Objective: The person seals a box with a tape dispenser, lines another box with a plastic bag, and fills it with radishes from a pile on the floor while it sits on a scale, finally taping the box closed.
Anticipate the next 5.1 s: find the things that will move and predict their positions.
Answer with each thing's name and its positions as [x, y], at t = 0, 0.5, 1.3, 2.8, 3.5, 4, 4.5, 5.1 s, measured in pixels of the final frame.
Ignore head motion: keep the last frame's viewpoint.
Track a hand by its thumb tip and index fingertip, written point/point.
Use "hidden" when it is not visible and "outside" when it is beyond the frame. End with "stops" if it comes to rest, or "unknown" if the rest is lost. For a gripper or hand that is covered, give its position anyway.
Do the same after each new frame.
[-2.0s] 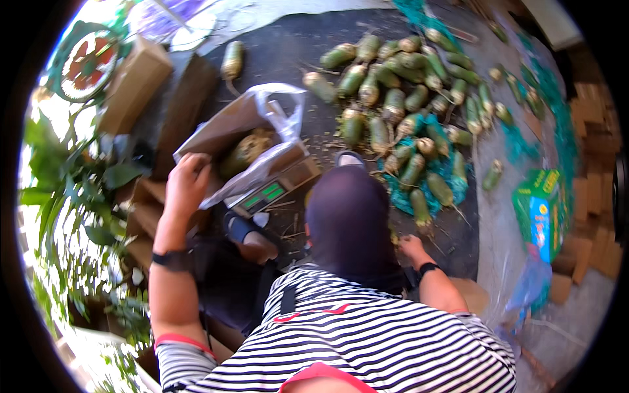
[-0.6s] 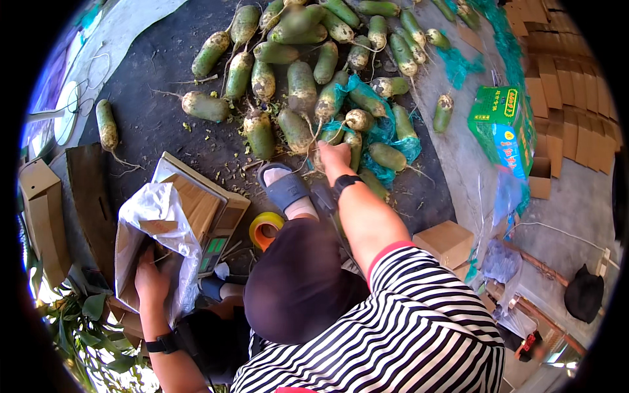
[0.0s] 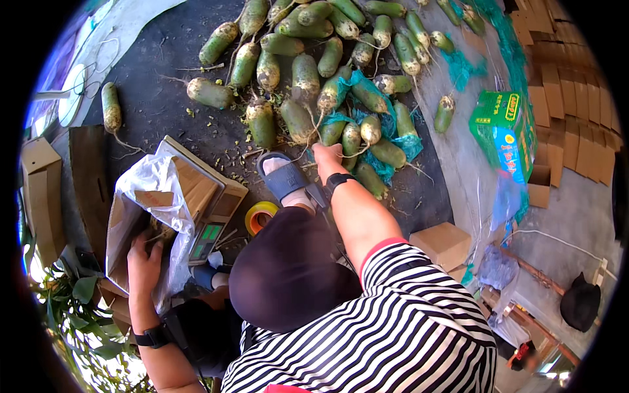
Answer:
brown cardboard box: [160, 221] [160, 221] [160, 221] [159, 234] [161, 220] [157, 227] stops
translucent plastic bag: [157, 201] [157, 201] [157, 201] [153, 214] [173, 217] [159, 212] stops
large green radish: [331, 134] [357, 139] [215, 179] hidden [150, 226] stops
left hand: [156, 244]/[149, 231] [167, 245]/[165, 236] [155, 245]/[166, 227] [133, 270]/[125, 266] [109, 257]/[115, 259] [99, 296]/[104, 289] [101, 295]/[105, 290] [106, 298]/[100, 291]
right hand: [317, 147]/[331, 149] [365, 158]/[349, 149] [280, 201]/[213, 149] [156, 237]/[151, 229] [81, 143]/[89, 159] [204, 44]/[199, 55] [215, 34]/[212, 47] [404, 66]/[399, 71]

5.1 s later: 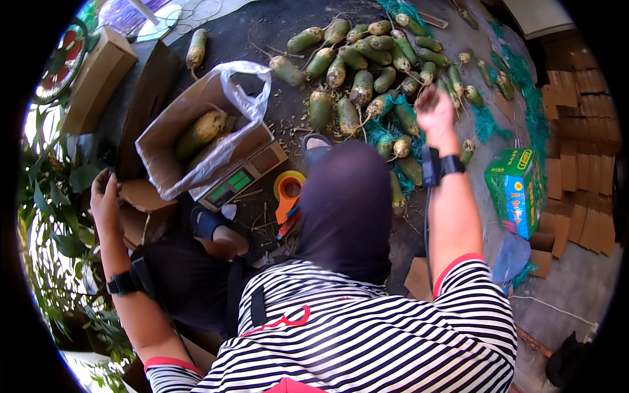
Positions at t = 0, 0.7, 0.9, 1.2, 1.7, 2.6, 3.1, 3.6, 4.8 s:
translucent plastic bag: [218, 133] [218, 133] [218, 133] [218, 133] [218, 133] [228, 142] [222, 134] [206, 138] [191, 160]
small green radish: hidden [379, 157] [379, 156] [380, 153] [396, 191] [213, 123] [227, 121] stops
left hand: [112, 175]/[109, 170] [120, 157]/[119, 150] [119, 158]/[118, 152] [121, 161]/[120, 156] [129, 151]/[127, 143] [164, 165]/[158, 147] [163, 165]/[159, 147] [136, 158]/[135, 147] [123, 161]/[129, 164]
right hand: [437, 87]/[433, 89] [369, 184]/[368, 179] [383, 160]/[388, 160] [367, 158]/[383, 162] [401, 208]/[388, 186] [221, 124]/[198, 107] [211, 92]/[205, 82] [280, 54]/[278, 53] [250, 48]/[245, 62]

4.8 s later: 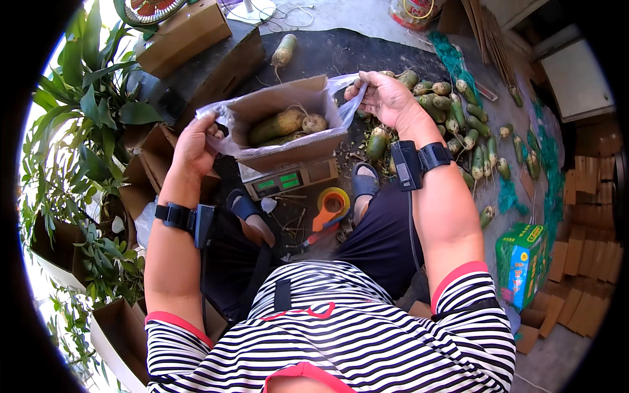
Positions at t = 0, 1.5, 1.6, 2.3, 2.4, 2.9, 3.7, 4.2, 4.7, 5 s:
translucent plastic bag: [285, 138] [284, 126] [284, 123] [281, 128] [287, 124] [290, 119] [274, 125] [276, 131] [277, 131] [291, 130]
left hand: [209, 110]/[215, 116] [258, 123]/[255, 128] [259, 123]/[257, 129] [248, 104]/[253, 109] [242, 99]/[247, 105] [263, 83]/[286, 90] [263, 126]/[254, 133] [273, 146]/[266, 140] [284, 153]/[281, 150] [274, 124]/[269, 125]
right hand: [361, 73]/[354, 82] [295, 106]/[304, 115] [293, 103]/[298, 116] [306, 102]/[303, 105] [302, 101]/[301, 105] [279, 106]/[272, 103] [308, 110]/[297, 108] [289, 114]/[287, 110] [293, 132]/[293, 124] [334, 94]/[342, 91]

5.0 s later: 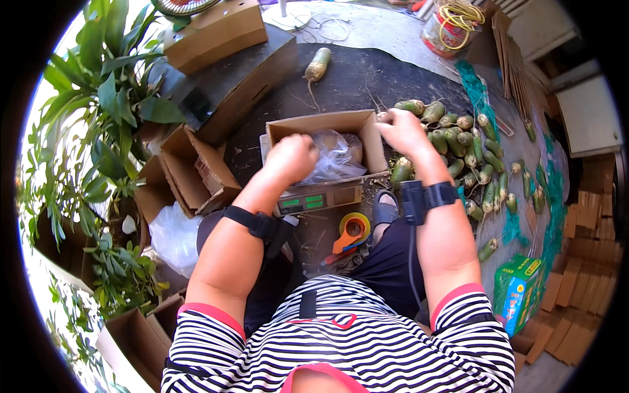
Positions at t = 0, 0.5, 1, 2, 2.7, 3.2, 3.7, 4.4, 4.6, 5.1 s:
brown cardboard box: [326, 150] [324, 149] [327, 153] [337, 165] [321, 149] [320, 149] [319, 152] [317, 153] [316, 149] [321, 156]
small red and white packet: hidden hidden hidden [199, 163] [319, 141] [326, 134] stops
left hand: [312, 150]/[304, 149] [283, 151]/[278, 156] [189, 161]/[193, 163] [203, 173]/[202, 171] [300, 150]/[304, 137] [293, 160]/[278, 161] [308, 197]/[301, 175] [331, 163]/[319, 159] [328, 159]/[318, 153] [307, 130]/[300, 129]
right hand: [374, 128]/[381, 125] [373, 138]/[377, 144] [384, 143]/[382, 145] [394, 151]/[390, 152] [370, 145]/[379, 141] [359, 154]/[361, 158] [357, 185]/[351, 170] [347, 157]/[372, 161] [344, 155]/[368, 162] [340, 150]/[368, 151]

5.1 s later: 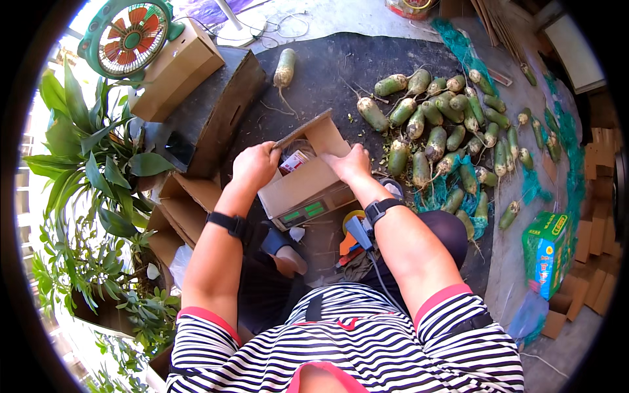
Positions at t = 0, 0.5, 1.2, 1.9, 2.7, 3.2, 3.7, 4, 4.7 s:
brown cardboard box: [303, 169] [293, 167] [291, 167] [292, 168] [294, 182] [293, 179] [293, 179] [293, 179] [311, 168]
orange and blue tape dispenser: [352, 234] [352, 234] [352, 234] [355, 220] [272, 140] [274, 139] [268, 139] [277, 135] [279, 136]
left hand: [280, 149]/[275, 148] [288, 176]/[277, 157] [294, 172]/[286, 153] [294, 175]/[288, 157] [296, 179]/[292, 162] [245, 132]/[265, 134] [259, 128]/[266, 131] [252, 136]/[258, 136] [278, 140]/[279, 142]
right hand: [323, 156]/[355, 147] [294, 142]/[318, 111] [324, 129]/[339, 117] [356, 216]/[367, 213] [276, 136]/[294, 120] [291, 133]/[298, 126] [283, 133]/[293, 127] [290, 131]/[305, 121] [286, 132]/[310, 118]

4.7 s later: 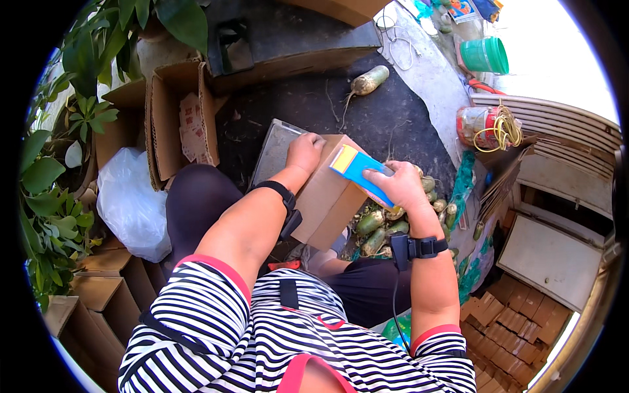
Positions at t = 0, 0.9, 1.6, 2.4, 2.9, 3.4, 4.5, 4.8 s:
brown cardboard box: [327, 192] [327, 191] [330, 188] [336, 193] [346, 185] [355, 187] [337, 198] [347, 201]
orange and blue tape dispenser: [362, 174] [384, 181] [420, 223] [414, 201] [417, 208] [399, 192] [390, 243] [433, 279]
left hand: [322, 141]/[317, 140] [338, 219]/[339, 193] [334, 229]/[336, 190] [375, 177]/[370, 179] [372, 179]/[376, 179] [369, 177]/[376, 179] [370, 167]/[387, 162] [377, 201]/[371, 206]
right hand: [367, 174]/[381, 173] [362, 170]/[375, 171] [398, 216]/[404, 215] [393, 219]/[397, 215] [415, 236]/[422, 223] [383, 213]/[388, 214] [363, 239]/[363, 228] [405, 268]/[406, 249]

